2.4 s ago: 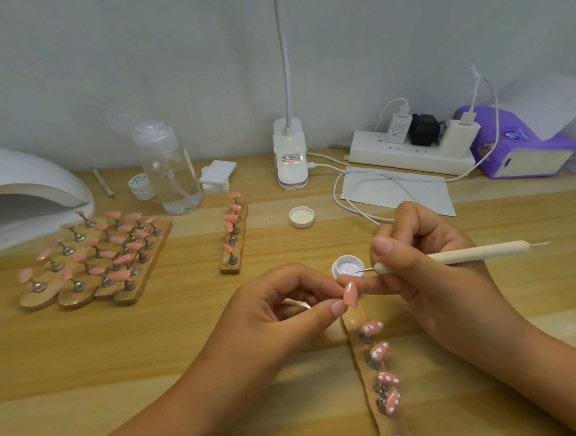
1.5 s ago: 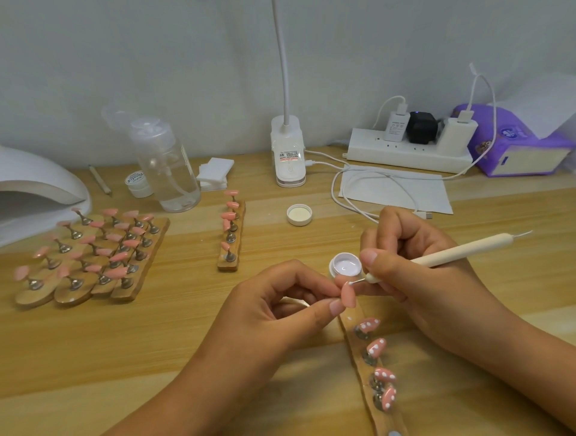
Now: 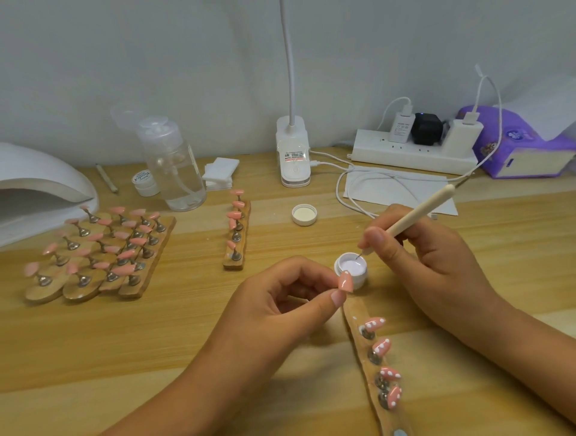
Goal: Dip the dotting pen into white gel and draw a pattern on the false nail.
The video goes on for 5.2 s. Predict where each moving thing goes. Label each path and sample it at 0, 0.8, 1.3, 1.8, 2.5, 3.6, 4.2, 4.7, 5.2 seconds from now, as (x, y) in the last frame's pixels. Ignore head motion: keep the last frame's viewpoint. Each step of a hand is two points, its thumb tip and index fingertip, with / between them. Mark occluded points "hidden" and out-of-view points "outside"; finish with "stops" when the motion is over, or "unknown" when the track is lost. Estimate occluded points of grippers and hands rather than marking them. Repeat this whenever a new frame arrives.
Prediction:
cream dotting pen: (411, 218) (443, 228) (443, 257) (441, 259) (441, 261) (399, 226) (461, 213) (449, 258) (444, 261)
right hand: (368, 230)/(359, 245) (377, 233)/(402, 228) (376, 251)/(404, 261) (375, 252)/(402, 262) (377, 255)/(403, 263) (358, 236)/(353, 255) (393, 218)/(403, 216) (373, 254)/(404, 263) (368, 259)/(395, 268)

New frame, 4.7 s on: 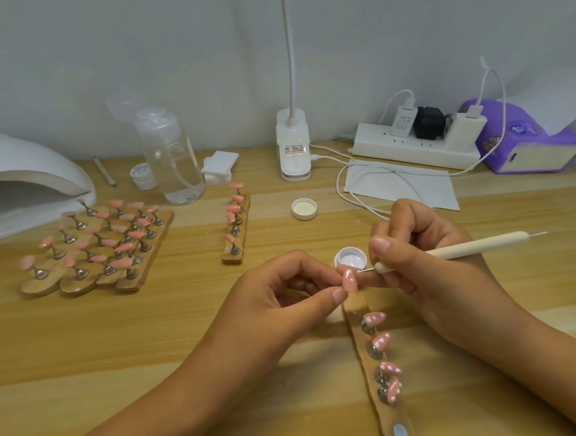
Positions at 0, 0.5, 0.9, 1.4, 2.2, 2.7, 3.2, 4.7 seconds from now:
cream dotting pen: (452, 252) (447, 255) (446, 256) (446, 255) (423, 201) (385, 212) (453, 194) (444, 257)
right hand: (374, 248)/(405, 258) (369, 253)/(396, 262) (367, 252)/(396, 262) (368, 254)/(398, 265) (370, 220)/(357, 226) (353, 234)/(345, 243) (396, 205)/(394, 207) (371, 254)/(399, 264)

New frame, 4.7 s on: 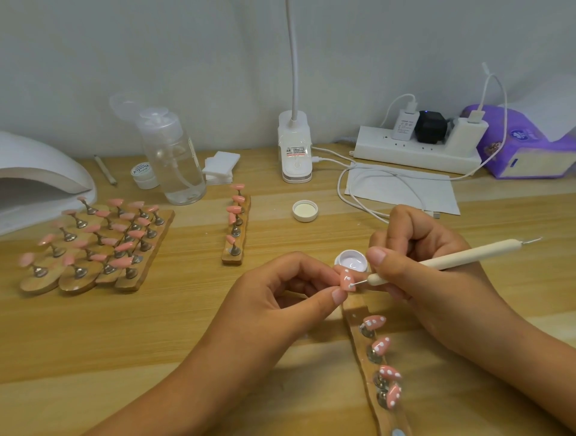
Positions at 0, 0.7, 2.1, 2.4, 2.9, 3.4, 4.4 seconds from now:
cream dotting pen: (445, 262) (447, 260) (444, 256) (448, 250) (448, 249) (446, 250) (467, 226)
pink false nail on a metal stand: (347, 280) (350, 284) (351, 286) (352, 287) (353, 288) (353, 287) outside
left hand: (349, 301)/(349, 292) (349, 304)/(352, 293) (350, 305)/(350, 295) (347, 305)/(351, 295) (348, 304)/(351, 293) (349, 305)/(353, 294) (423, 431)/(390, 432)
right hand: (372, 257)/(400, 267) (373, 256)/(406, 266) (374, 252)/(402, 264) (363, 248)/(404, 257) (367, 243)/(402, 256) (363, 247)/(401, 258) (405, 193)/(408, 199)

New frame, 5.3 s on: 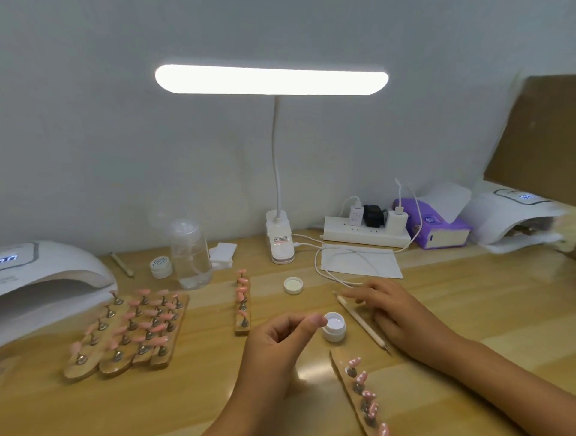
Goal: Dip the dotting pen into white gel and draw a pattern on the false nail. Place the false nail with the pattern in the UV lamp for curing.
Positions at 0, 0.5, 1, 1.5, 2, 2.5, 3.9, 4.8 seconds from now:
cream dotting pen: (362, 323) (359, 303) stops
pink false nail on a metal stand: (383, 430) (448, 364) (490, 322) (519, 292) stops
wooden strip holding dotted pink nails: (362, 399) (418, 352) (464, 314) (503, 282) stops
wooden strip holding decorated pink nails: (520, 230) (520, 230) (520, 230) (530, 231) (561, 246) (565, 244) (569, 234) outside

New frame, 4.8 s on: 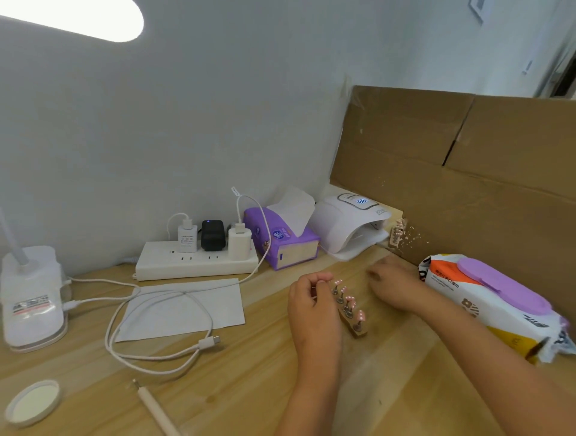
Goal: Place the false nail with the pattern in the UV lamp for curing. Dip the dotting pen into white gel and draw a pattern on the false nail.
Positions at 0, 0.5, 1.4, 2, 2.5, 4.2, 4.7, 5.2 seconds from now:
cream dotting pen: (160, 415) (160, 415) (160, 415) (160, 415) (160, 415) (219, 331) (145, 370) (189, 338)
pink false nail on a metal stand: (361, 316) (375, 303) hidden hidden hidden hidden hidden hidden
wooden strip holding dotted pink nails: (347, 308) (356, 299) (365, 239) (362, 236) (362, 236) hidden hidden hidden
left hand: (319, 284)/(333, 274) (316, 286)/(328, 276) (329, 291)/(341, 281) (328, 298)/(344, 289) (384, 283)/(384, 222) outside outside unknown
right hand: (373, 276)/(368, 271) (365, 314)/(379, 310) (378, 243)/(375, 226) (366, 204)/(352, 193) (294, 218)/(255, 216) (210, 342)/(181, 348) (99, 414)/(93, 405) (159, 350)/(142, 371)

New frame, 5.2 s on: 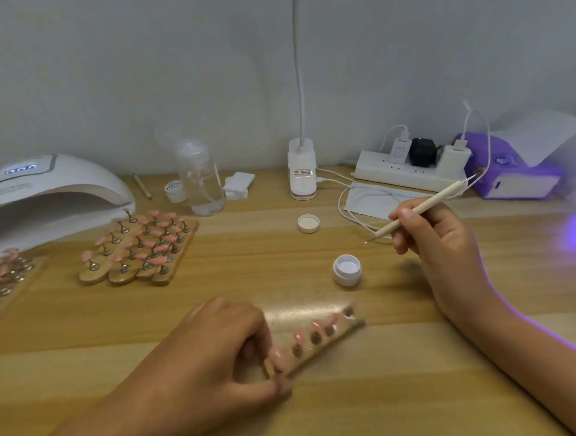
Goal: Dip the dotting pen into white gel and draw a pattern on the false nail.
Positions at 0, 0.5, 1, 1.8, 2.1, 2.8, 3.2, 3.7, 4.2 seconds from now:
cream dotting pen: (420, 209) (413, 207) (374, 227) (406, 212) (435, 239) (419, 259) (418, 260) (417, 261) (416, 254)
wooden strip holding plain pink nails: (314, 343) (330, 372) (358, 362) stops
small pink false nail on a metal stand: (348, 311) (325, 304) (342, 304) (328, 261) (335, 266) (341, 275) stops
left hand: (291, 400)/(275, 355) (311, 369)/(331, 302) (347, 320)/(349, 307) (335, 282)/(337, 272) (336, 279)/(338, 274) (340, 286)/(343, 280) stops
right hand: (399, 208)/(390, 215) (393, 211)/(381, 218) (352, 237)/(350, 242) (381, 217)/(377, 222) (390, 221)/(406, 234) (368, 242)/(390, 262) (365, 247)/(388, 262) (360, 248)/(383, 262) (365, 234)/(387, 256)

